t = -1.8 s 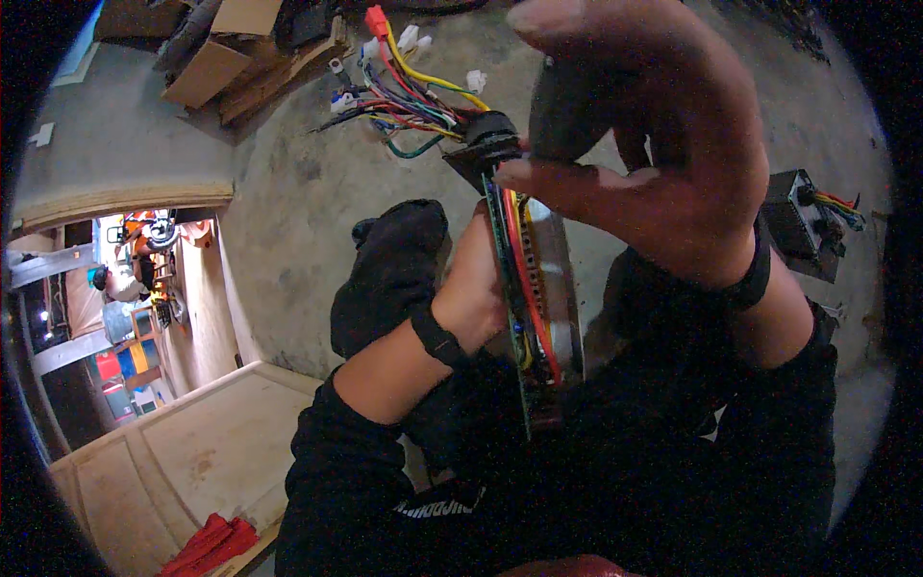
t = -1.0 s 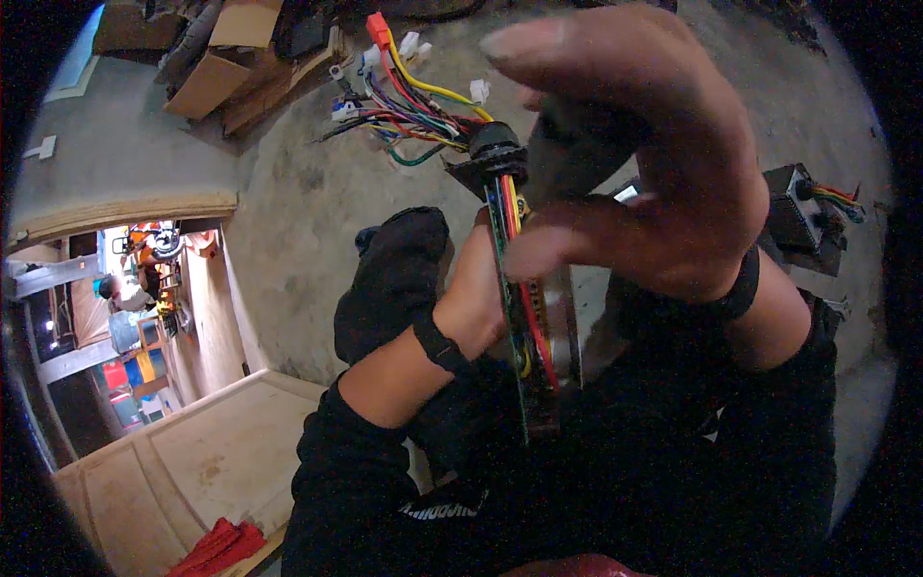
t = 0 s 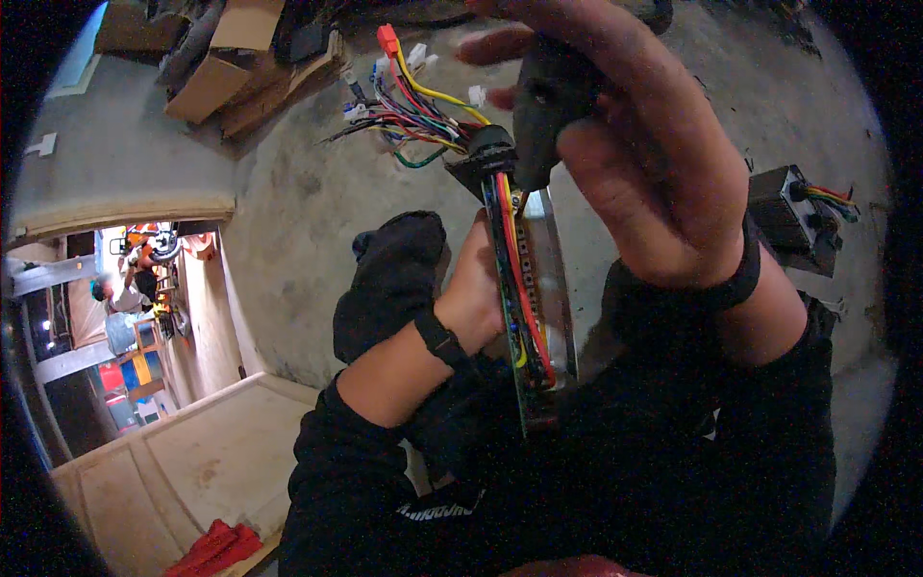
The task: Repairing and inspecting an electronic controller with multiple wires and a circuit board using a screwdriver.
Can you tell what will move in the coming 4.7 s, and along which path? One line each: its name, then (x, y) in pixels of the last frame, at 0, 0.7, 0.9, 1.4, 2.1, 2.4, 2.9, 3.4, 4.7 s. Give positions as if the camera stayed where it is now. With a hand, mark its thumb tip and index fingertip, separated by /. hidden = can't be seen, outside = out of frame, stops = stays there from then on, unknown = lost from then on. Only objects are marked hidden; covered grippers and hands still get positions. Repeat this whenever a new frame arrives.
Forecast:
controller circuit board with wire bundle: (516, 267) (510, 257) (513, 255) (532, 257) (513, 262) (513, 269) (510, 270) (513, 310) (537, 314)
dark-handled screwdriver: (548, 115) (545, 131) (556, 124) (561, 92) (551, 90) (568, 146) (533, 112) (573, 199) (555, 175)
left hand: (504, 190)/(551, 197) (502, 175)/(560, 188) (513, 173)/(561, 184) (522, 175)/(563, 181) (509, 189)/(551, 203) (516, 192)/(567, 210) (506, 213)/(552, 228) (530, 253)/(560, 288) (537, 246)/(568, 259)
right hand: (537, 174)/(519, 61) (530, 182)/(527, 40) (529, 194)/(545, 49) (549, 190)/(554, 0) (513, 102)/outside (538, 187)/(531, 27) (504, 158)/(470, 24) (542, 249)/(495, 155) (524, 223)/(521, 89)

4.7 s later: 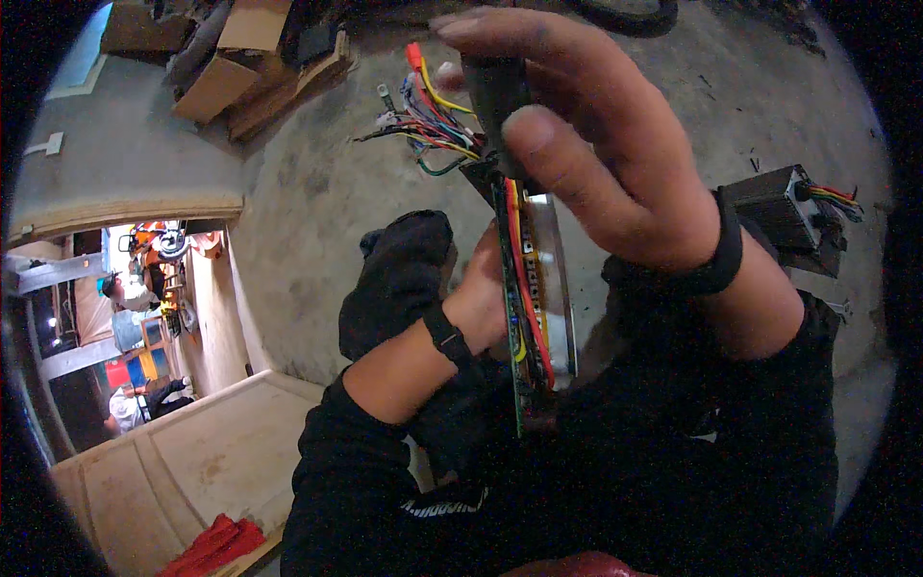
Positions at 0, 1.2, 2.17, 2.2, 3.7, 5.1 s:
controller circuit board with wire bundle: (525, 271) (522, 271) (517, 256) (514, 256) (368, 232) (454, 180)
dark-handled screwdriver: (496, 101) (462, 125) (519, 141) (525, 135) hidden (551, 51)
left hand: (521, 208)/(551, 221) (521, 206)/(546, 217) (509, 203)/(544, 216) (502, 205)/(539, 219) (332, 223)/(363, 215) (434, 144)/(463, 150)
right hand: (484, 145)/(462, 46) (477, 150)/(412, 75) (511, 161)/(492, 87) (516, 163)/(501, 87) (544, 263)/(545, 258) (510, 54)/(517, 51)

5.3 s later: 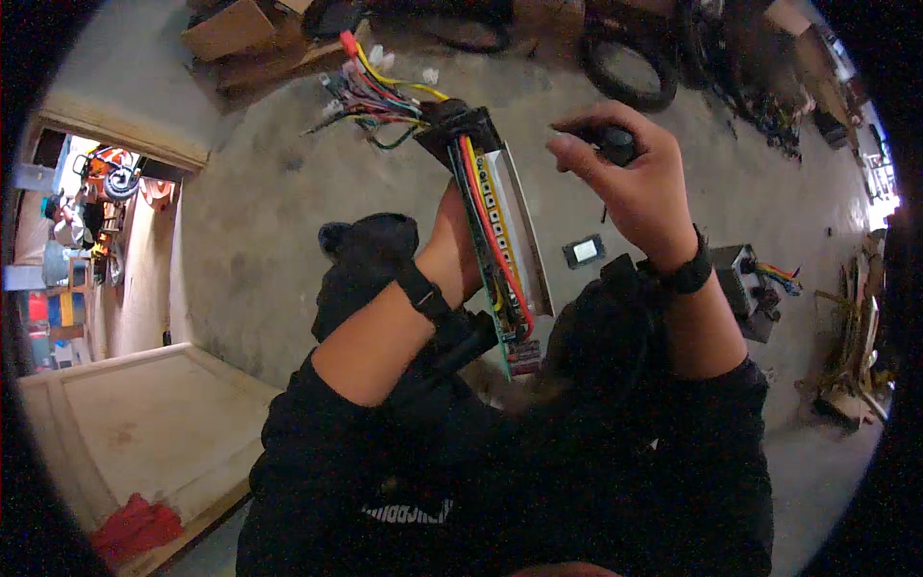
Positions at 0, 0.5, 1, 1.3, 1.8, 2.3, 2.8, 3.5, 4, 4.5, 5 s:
controller circuit board with wire bundle: (487, 213) (499, 236) (516, 245) (510, 246) (502, 244) (493, 243) (493, 251) (510, 245) (503, 252) (510, 256) (516, 249)
dark-handled screwdriver: (613, 147) (580, 213) (559, 232) (555, 241) (551, 225) (663, 137) (600, 134) (595, 121) (591, 124) (595, 122) (614, 125)
left hand: (477, 159)/(510, 178) (486, 164)/(532, 182) (476, 171)/(517, 186) (478, 173)/(524, 190) (493, 183)/(529, 195) (484, 187)/(515, 210) (484, 202)/(512, 228) (508, 182)/(550, 201) (504, 190)/(538, 212) (508, 206)/(529, 215) (529, 198)/(551, 209)
right hand: (564, 142)/(566, 127) (549, 214)/(549, 190) (557, 226)/(560, 209) (557, 237)/(550, 214) (548, 222)/(550, 206) (676, 111)/(672, 62) (601, 119)/(625, 44) (572, 145)/(594, 65) (581, 153)/(605, 69) (581, 152)/(609, 72) (591, 147)/(616, 65)

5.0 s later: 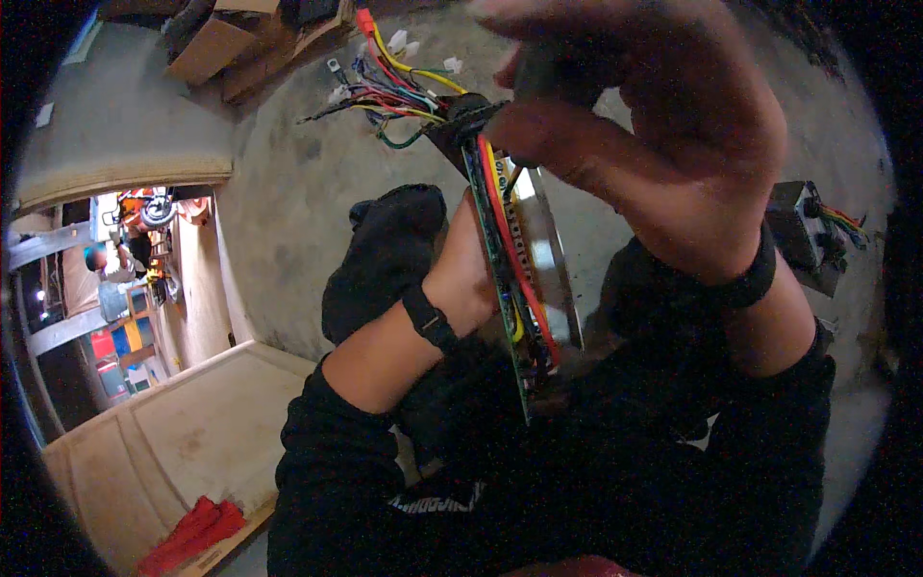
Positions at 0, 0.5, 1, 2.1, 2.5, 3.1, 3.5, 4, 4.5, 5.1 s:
controller circuit board with wire bundle: (509, 235) (518, 238) (521, 241) (518, 272) (520, 239) (516, 241) (519, 240) (521, 244) (528, 238) (529, 231)
dark-handled screwdriver: (557, 78) (588, 86) (568, 85) (542, 174) (532, 97) (529, 93) (523, 95) (518, 115) (544, 109) (547, 97)
left hand: (512, 175)/(551, 178) (505, 169)/(562, 169) (511, 174)/(549, 189) (520, 175)/(561, 190) (515, 169)/(553, 186) (517, 185)/(559, 181) (507, 173)/(559, 182) (552, 185)/(589, 191) (525, 159)/(571, 179) (516, 145)/(564, 168)
right hand: (531, 120)/outside (525, 118)/outside (521, 125)/outside (487, 145)/outside (505, 135)/outside (514, 136)/outside (505, 141)/outside (495, 141)/(482, 1) (501, 128)/outside (498, 126)/outside

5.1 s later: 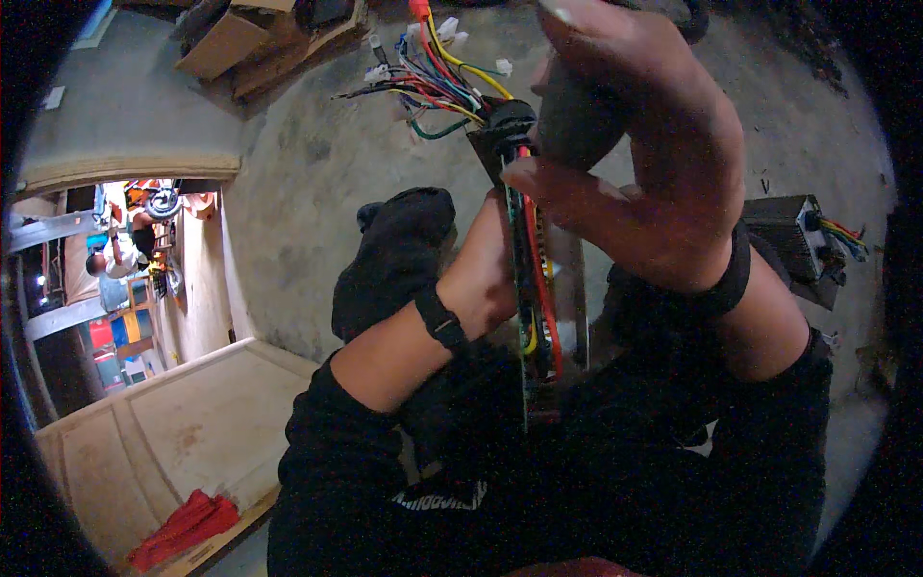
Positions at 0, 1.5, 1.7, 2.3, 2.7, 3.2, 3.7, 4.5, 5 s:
controller circuit board with wire bundle: (539, 248) (523, 251) (535, 259) (509, 259) (535, 266) (539, 257) (522, 244) (549, 269) (539, 284)
dark-handled screwdriver: (577, 123) (558, 106) (575, 107) (586, 114) (557, 108) (600, 83) (594, 53) (616, 132) (680, 209)
left hand: (530, 161)/(576, 185) (527, 198)/(563, 184) (532, 197)/(547, 204) (512, 190)/(563, 208) (548, 216)/(577, 183) (527, 180)/(580, 213) (535, 184)/(595, 188) (543, 195)/(584, 223) (524, 241)/(564, 262)
right hand: (523, 147)/(523, 8) (520, 162)/(519, 27) (542, 152)/(547, 27) (564, 156)/(567, 34) (524, 156)/(504, 40) (586, 127)/(570, 27) (598, 115)/(578, 20) (571, 167)/(531, 84) (648, 251)/(688, 50)

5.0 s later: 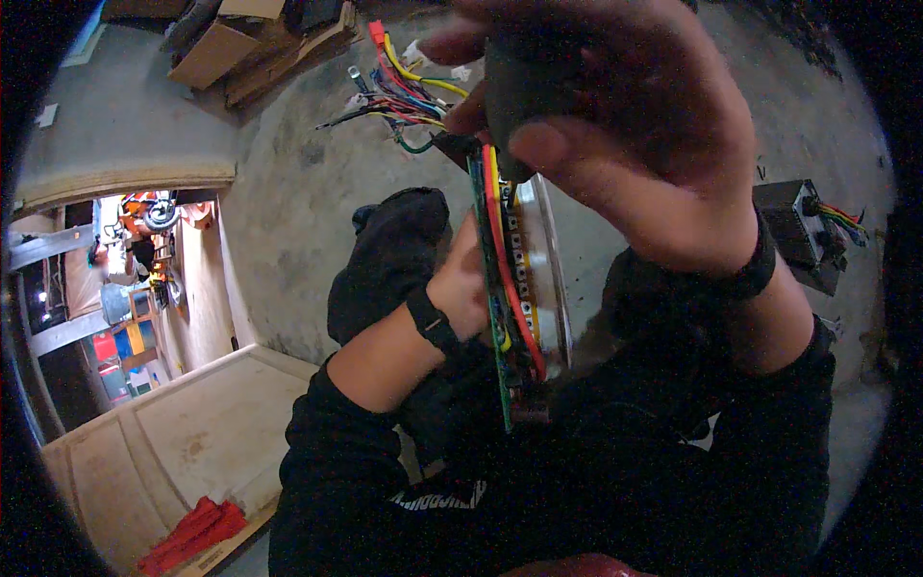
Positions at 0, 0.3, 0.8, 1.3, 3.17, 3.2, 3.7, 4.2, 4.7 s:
controller circuit board with wire bundle: (508, 251) (509, 252) (534, 260) (506, 235) (538, 241) (533, 241) (519, 230) (534, 229) (525, 229)
dark-handled screwdriver: (526, 98) (530, 88) (542, 96) (480, 52) (522, 41) (519, 39) (511, 32) (519, 39) (535, 62)
left hand: (490, 211)/(530, 229) (500, 202)/(539, 230) (508, 187)/(556, 206) (489, 173)/(531, 180) (503, 181)/(549, 193) (500, 181)/(547, 193) (502, 175)/(545, 191) (514, 164)/(549, 182) (516, 162)/(559, 187)
right hand: (528, 149)/outside (523, 145)/outside (487, 161)/(482, 19) (475, 47)/outside (544, 81)/outside (542, 83)/outside (534, 101)/outside (499, 98)/outside (493, 111)/outside

